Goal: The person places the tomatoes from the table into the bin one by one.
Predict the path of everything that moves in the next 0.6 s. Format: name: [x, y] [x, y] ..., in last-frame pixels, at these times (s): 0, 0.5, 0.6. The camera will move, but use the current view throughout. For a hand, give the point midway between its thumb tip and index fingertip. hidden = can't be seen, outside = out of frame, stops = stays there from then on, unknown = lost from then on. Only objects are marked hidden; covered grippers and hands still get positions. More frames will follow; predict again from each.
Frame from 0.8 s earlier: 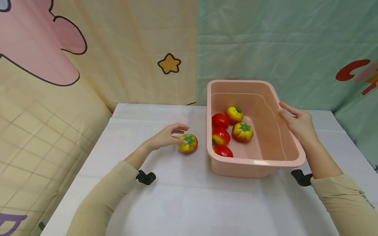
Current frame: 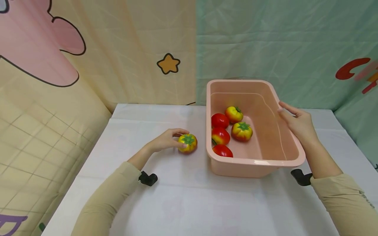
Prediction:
yellow-red tomato with green top: [187, 144] [187, 137] [186, 136]

